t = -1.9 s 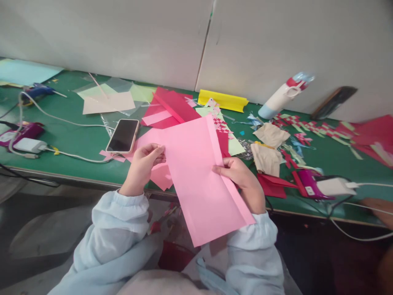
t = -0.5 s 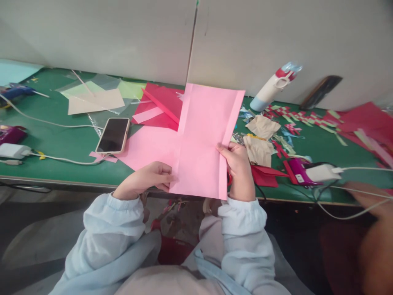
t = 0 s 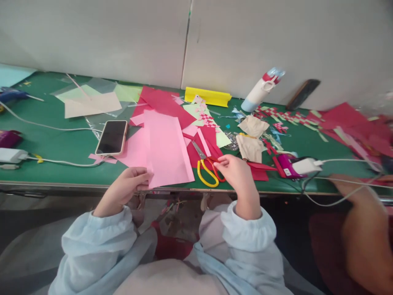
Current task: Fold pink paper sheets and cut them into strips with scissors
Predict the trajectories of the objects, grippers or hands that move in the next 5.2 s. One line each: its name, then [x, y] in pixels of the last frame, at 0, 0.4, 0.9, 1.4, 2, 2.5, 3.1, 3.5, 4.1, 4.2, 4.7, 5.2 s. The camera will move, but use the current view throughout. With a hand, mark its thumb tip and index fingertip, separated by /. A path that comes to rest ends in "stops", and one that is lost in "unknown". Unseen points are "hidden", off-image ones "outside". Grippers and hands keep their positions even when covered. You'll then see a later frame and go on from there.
pink paper sheet with folded edges: [168, 149] [168, 158] stops
scissors with yellow and red handles: [205, 162] [203, 162] [213, 166] [203, 223] [183, 243] [175, 240] [176, 235] [173, 234] [170, 229] stops
left hand: [156, 175]/[151, 179] [161, 189]/[154, 195] [160, 191]/[162, 200] [156, 191]/[158, 202] [152, 191]/[156, 200] [163, 197]/[160, 207] [163, 198]/[162, 206] [159, 195]/[161, 206] [164, 200]/[163, 208] stops
right hand: [215, 163]/[218, 162] [211, 173]/[214, 166] [221, 177]/[223, 161] [206, 240]/[200, 218] [189, 259]/[182, 245] [176, 253]/[176, 248] [175, 252]/[175, 242] [174, 243]/[174, 242] [168, 240]/[172, 239] [168, 238]/[171, 238] [171, 234]/[171, 240] [169, 235]/[171, 239]

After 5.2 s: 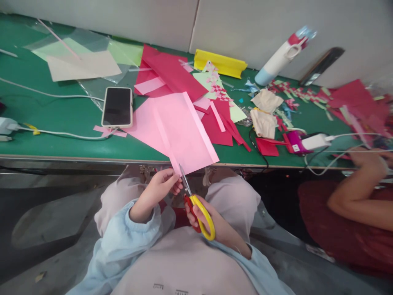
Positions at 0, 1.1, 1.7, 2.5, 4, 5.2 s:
pink paper sheet with folded edges: [184, 132] [184, 133] [183, 137] [186, 139] [188, 144] [192, 147]

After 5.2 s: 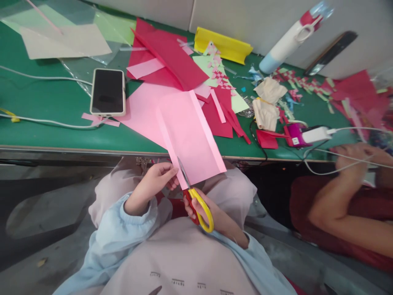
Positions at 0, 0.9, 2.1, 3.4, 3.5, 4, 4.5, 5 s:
pink paper sheet with folded edges: [190, 138] [192, 144] [191, 144] [189, 145] [190, 144] [189, 143] [195, 147] [197, 151]
scissors with yellow and red handles: [191, 191] [192, 194] [192, 193] [194, 193] [194, 193] [223, 214] [209, 197] [200, 191]
left hand: [182, 168]/[177, 179] [180, 164]/[175, 174] [180, 165]/[176, 176] [180, 163]/[175, 173] [178, 161]/[174, 171] [177, 159]/[172, 168] [178, 162]/[174, 171] [183, 164]/[179, 173]
right hand: [191, 196]/[187, 199] [192, 199]/[189, 201] [189, 201]/[188, 200] [192, 200]/[192, 202] [195, 200]/[191, 204] [226, 221]/[218, 215] [211, 201]/[212, 210] [205, 195]/[198, 203]

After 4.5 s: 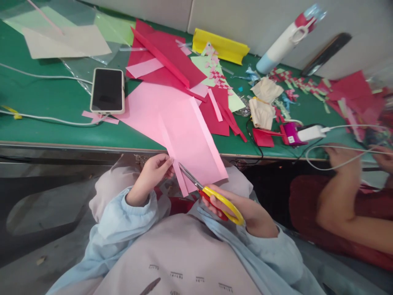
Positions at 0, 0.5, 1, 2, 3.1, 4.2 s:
pink paper sheet with folded edges: [192, 144] [194, 148] [195, 148] [195, 148] [195, 151] [198, 155]
scissors with yellow and red handles: [205, 192] [196, 186] [193, 187] stops
right hand: [207, 195]/[208, 205] [201, 190]/[194, 198] [194, 190]/[192, 198] [192, 197]/[190, 192] [192, 195]/[191, 198] [196, 190]/[190, 200]

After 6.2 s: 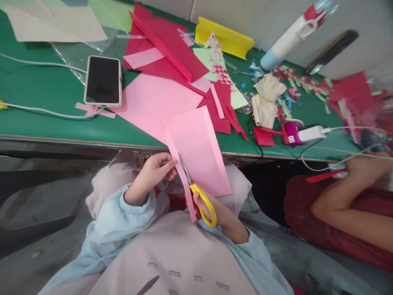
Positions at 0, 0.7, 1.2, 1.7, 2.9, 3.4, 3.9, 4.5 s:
pink paper sheet with folded edges: [199, 157] [199, 156] [199, 162] [198, 162] [199, 166] [199, 166] [198, 166] [203, 168]

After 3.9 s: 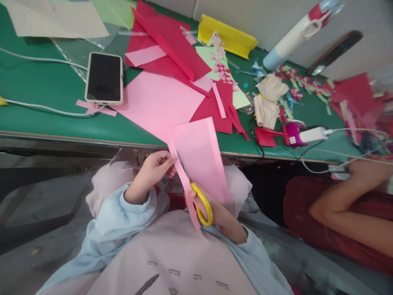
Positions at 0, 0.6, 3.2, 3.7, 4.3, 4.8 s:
pink paper sheet with folded edges: [200, 166] [204, 168] [202, 173] [202, 173] [204, 176] [204, 176]

